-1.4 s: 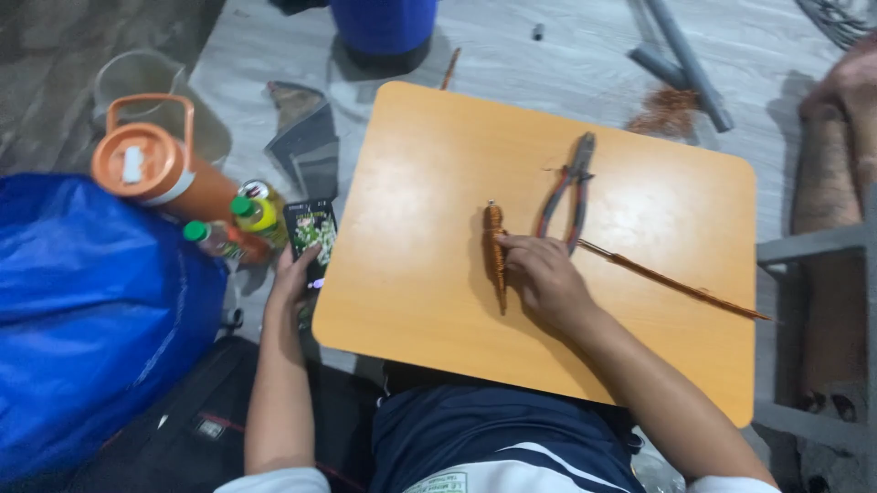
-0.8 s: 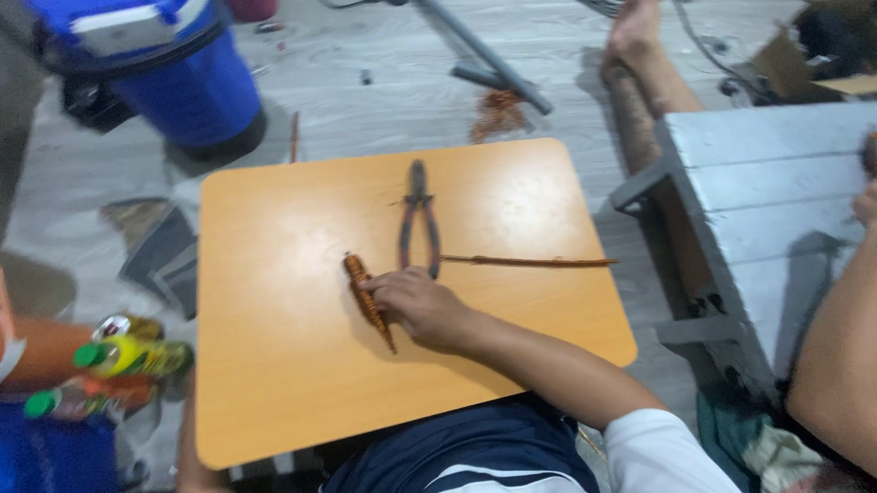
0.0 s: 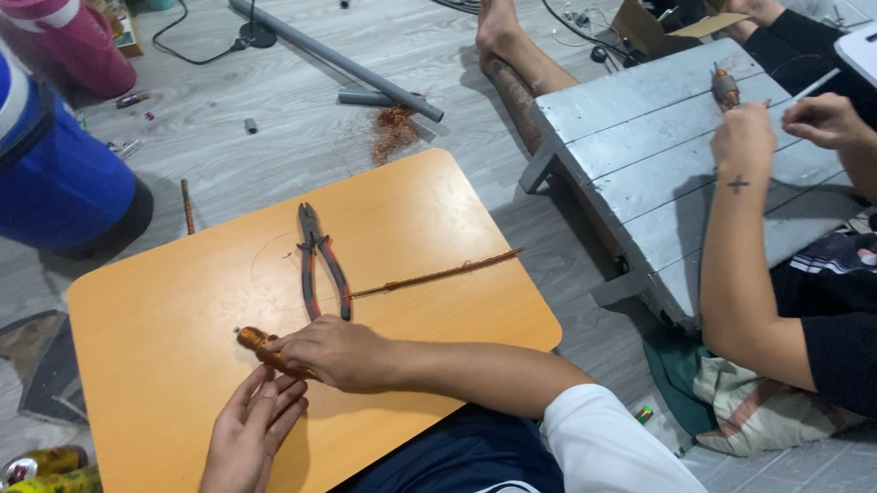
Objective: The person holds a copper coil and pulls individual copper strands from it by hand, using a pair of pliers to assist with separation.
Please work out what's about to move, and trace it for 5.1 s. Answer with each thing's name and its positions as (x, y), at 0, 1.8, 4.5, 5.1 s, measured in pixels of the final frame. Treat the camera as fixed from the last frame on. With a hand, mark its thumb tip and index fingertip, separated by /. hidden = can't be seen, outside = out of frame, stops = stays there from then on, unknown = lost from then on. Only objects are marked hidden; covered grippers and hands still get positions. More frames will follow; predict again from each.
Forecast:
copper wire coil: (274, 355) hidden (266, 331) (294, 316)
right hand: (297, 367)/(278, 361) (297, 375)/(271, 350) (292, 331)/(276, 325) (332, 317)/(317, 302)

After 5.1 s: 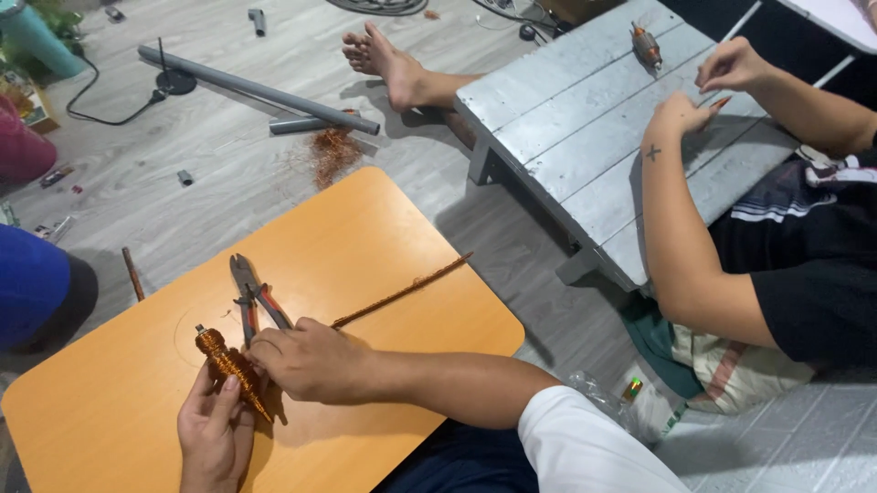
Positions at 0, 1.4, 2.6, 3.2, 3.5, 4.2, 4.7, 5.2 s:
copper wire coil: (233, 370) (238, 368) (239, 372) (211, 373) (128, 403) (181, 382) (218, 384) (227, 384)
left hand: (236, 380)/(228, 347) (243, 373)/(240, 340) (248, 373)/(229, 342) (208, 380)/(200, 345) (122, 414)/(123, 378) (178, 387)/(174, 358) (219, 385)/(183, 353) (238, 381)/(236, 374)
right hand: (270, 364)/(253, 351) (263, 371)/(257, 364) (254, 382)/(257, 366) (284, 347)/(276, 341) (270, 332)/(270, 330) (217, 347)/(205, 348) (236, 387)/(234, 380) (243, 377)/(241, 372)

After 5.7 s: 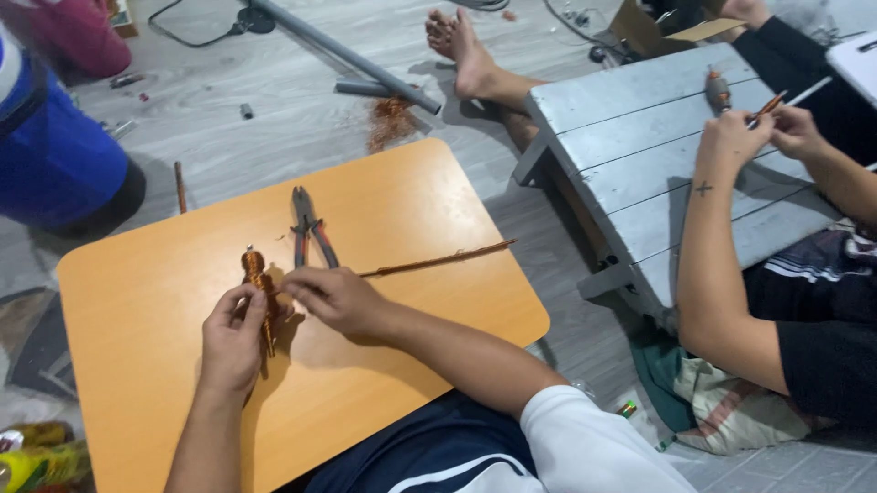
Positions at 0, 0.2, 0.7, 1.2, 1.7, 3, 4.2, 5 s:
left hand: (265, 296)/(265, 288) (265, 295)/(264, 288) (272, 290)/(271, 286) (276, 292)/(275, 286) (280, 293)/(280, 287) (288, 294)/(285, 290) stops
right hand: (291, 284)/(277, 280) (291, 294)/(280, 290) (288, 332)/(273, 321) (299, 295)/(281, 291) (287, 306)/(276, 293) (298, 291)/(285, 291) (293, 296)/(281, 299) (285, 296)/(284, 292)

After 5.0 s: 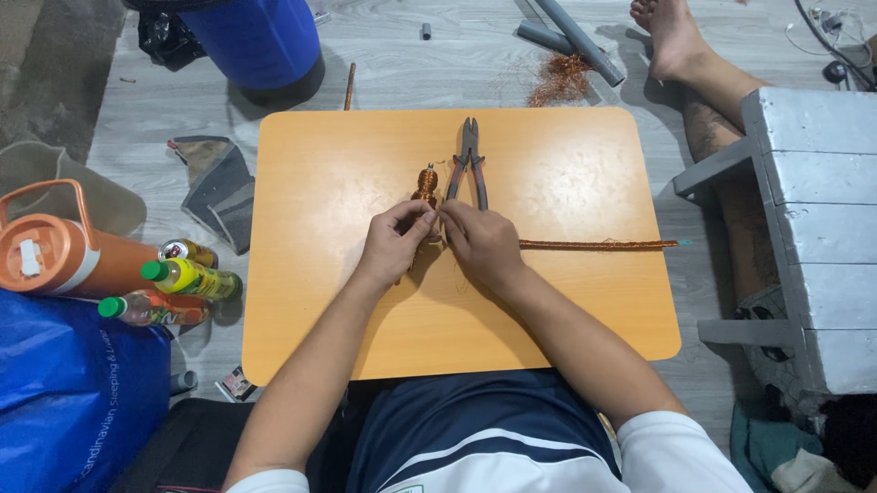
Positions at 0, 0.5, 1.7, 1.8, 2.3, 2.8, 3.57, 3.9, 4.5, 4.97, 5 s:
copper wire coil: (423, 205) (423, 207) (421, 214) (419, 211) (419, 222) (418, 227) stops
left hand: (436, 214)/(436, 212) (435, 213)/(435, 211) (438, 211)/(437, 199) (439, 217)/(436, 200) (442, 227)/(437, 218) (438, 235)/(434, 222) (432, 239)/(434, 216) (446, 237)/(433, 220) (438, 233)/(434, 218) (428, 233)/(431, 231) (428, 233)/(431, 232)

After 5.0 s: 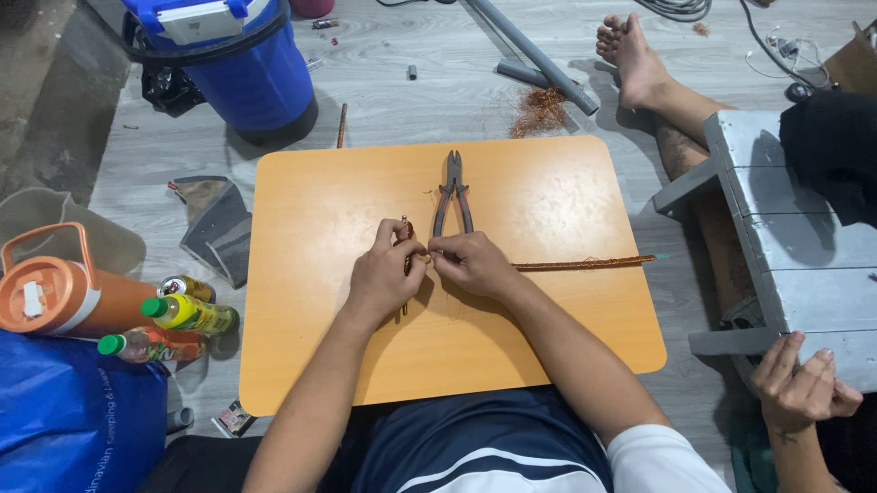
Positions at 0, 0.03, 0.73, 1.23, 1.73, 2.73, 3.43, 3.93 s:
left hand: (418, 260)/(421, 258) (418, 260)/(421, 259) (420, 256)/(431, 248) (429, 251)/(431, 247) (420, 242)/(428, 245) (426, 241)/(427, 243) stops

